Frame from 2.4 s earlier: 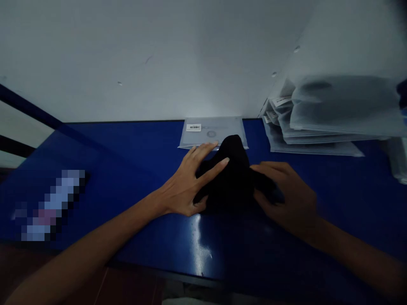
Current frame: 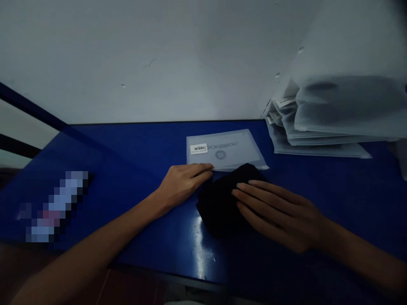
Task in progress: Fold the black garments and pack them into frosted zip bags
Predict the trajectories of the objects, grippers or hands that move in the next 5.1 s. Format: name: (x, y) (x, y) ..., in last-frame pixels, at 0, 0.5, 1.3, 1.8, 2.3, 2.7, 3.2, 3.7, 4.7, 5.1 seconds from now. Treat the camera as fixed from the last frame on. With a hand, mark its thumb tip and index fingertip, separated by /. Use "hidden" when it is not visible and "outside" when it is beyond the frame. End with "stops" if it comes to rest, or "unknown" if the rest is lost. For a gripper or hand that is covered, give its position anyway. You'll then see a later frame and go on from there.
black garment: (228, 200) (223, 202) (224, 213) (232, 194) (246, 176) (243, 168) (239, 166) (227, 161) (220, 166) (223, 169)
frosted zip bag with barcode label: (225, 152) (222, 154) (237, 160) (244, 158) (246, 164) (242, 162) (239, 163) (226, 163) (215, 166) (217, 169)
left hand: (207, 175)/(213, 172) (212, 177)/(216, 172) (212, 186)/(225, 179) (214, 189)/(222, 175) (225, 195)/(237, 192) (221, 191)/(238, 173) (214, 186)/(229, 175) (206, 182)/(214, 179) (216, 185)/(228, 179) (220, 190)/(232, 184)
right hand: (251, 213)/(238, 208) (250, 206)/(235, 203) (251, 213)/(235, 207) (259, 186)/(242, 182) (271, 175)/(258, 167) (260, 182)/(239, 172) (241, 195)/(240, 174) (255, 187)/(246, 189) (250, 191)/(246, 192) (247, 197)/(242, 197)

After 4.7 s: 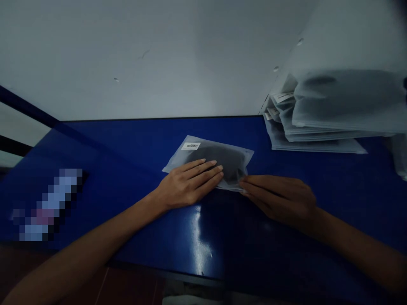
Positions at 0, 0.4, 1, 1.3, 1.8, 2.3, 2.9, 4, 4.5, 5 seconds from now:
black garment: (216, 163) (219, 166) (216, 164) (215, 163) (223, 160) (220, 159) (216, 153) (199, 141) (186, 133) (176, 126)
frosted zip bag with barcode label: (211, 163) (213, 166) (212, 163) (211, 163) (219, 159) (218, 159) (213, 156) (196, 144) (183, 136) (173, 129)
left hand: (213, 182)/(224, 176) (216, 187)/(228, 180) (227, 198)/(231, 191) (226, 196)/(230, 197) (209, 181)/(210, 180) (207, 180)/(205, 181) (183, 173)/(186, 178) (208, 172)/(208, 144) unknown
right hand: (246, 188)/(242, 188) (244, 194)/(239, 194) (247, 197)/(237, 193) (247, 200)/(235, 197) (247, 192)/(241, 194) (255, 193)/(241, 194) (254, 180)/(248, 180) (252, 177)/(238, 169) (250, 179)/(239, 171) (244, 181)/(237, 161)

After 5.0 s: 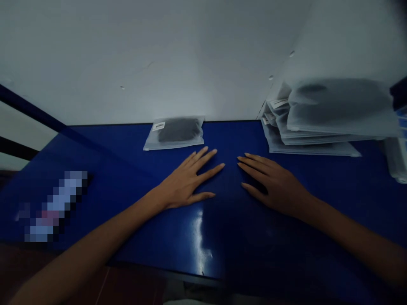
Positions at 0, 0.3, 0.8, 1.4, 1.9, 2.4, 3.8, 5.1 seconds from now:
frosted zip bag: (341, 108) (341, 108) (341, 108) (333, 107) (323, 109) (321, 111) (239, 161) (244, 163)
black garment: hidden hidden hidden (334, 101) (322, 105) (319, 107) (238, 159) (241, 161)
right hand: (243, 183)/(237, 164) (243, 184)/(237, 164) (251, 174)/(244, 154) (304, 128)/(323, 100) (283, 141)/(301, 110) (303, 132)/(302, 111) (245, 184)/(231, 174) (239, 207)/(226, 200)

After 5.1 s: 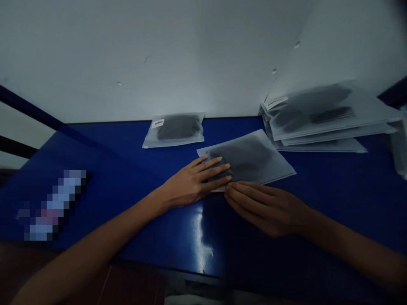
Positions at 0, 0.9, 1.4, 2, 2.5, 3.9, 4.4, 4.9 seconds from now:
frosted zip bag: (245, 161) (240, 159) (226, 152) stops
black garment: (242, 158) (237, 156) (226, 150) stops
left hand: (215, 189)/(230, 178) (217, 188)/(229, 182) (207, 176)/(216, 172) (210, 184)/(212, 179) (208, 180)/(210, 179) (202, 175)/(205, 174) (208, 184)/(205, 176) (203, 179)/(207, 179)
right hand: (240, 206)/(227, 198) (242, 193)/(234, 192) (258, 175)/(247, 173) (257, 172)/(252, 173) (257, 173)/(253, 173) (259, 175)/(255, 172) (253, 194)/(240, 187) (251, 199)/(238, 190)

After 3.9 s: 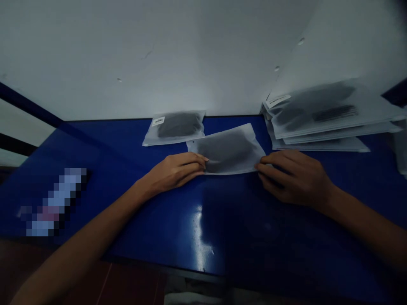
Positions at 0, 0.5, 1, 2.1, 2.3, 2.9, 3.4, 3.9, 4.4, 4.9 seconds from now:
frosted zip bag: (226, 152) (230, 152) (229, 152) (242, 155) (244, 155) (235, 151) (236, 140) (234, 130) stops
black garment: (226, 149) (226, 149) (226, 149) (240, 166) (241, 176) (230, 203) (236, 195) (240, 181) (240, 183) (236, 161)
left hand: (203, 173)/(206, 172) (208, 182)/(206, 174) (204, 177)/(208, 177) (215, 182)/(222, 158) (214, 181)/(220, 158) (208, 173)/(212, 152) (204, 168)/(214, 157) (205, 167)/(212, 148) (215, 198)/(219, 150) (181, 156)/(193, 144)
right hand: (260, 173)/(256, 170) (254, 193)/(241, 186) (252, 198)/(239, 189) (249, 186)/(241, 179) (254, 190)/(247, 190) (249, 222)/(231, 220) (251, 195)/(243, 182) (258, 164)/(262, 143) (261, 163)/(270, 162) (282, 155)/(287, 134)

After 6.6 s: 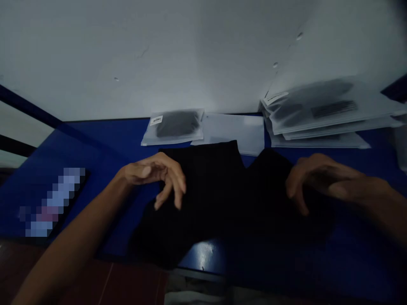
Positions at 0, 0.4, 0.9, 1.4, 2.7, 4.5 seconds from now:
black garment: (229, 195) (227, 190) (227, 184) (229, 184) (230, 185) (229, 194)
left hand: (153, 173)/(177, 191) (202, 179)/(207, 170) (208, 224)/(227, 172) (202, 241)/(230, 179) (193, 232)/(225, 183) (193, 223)/(181, 216)
right hand: (320, 191)/(290, 196) (260, 177)/(260, 174) (246, 206)/(241, 163) (248, 209)/(242, 166) (250, 211)/(237, 171) (281, 223)/(276, 217)

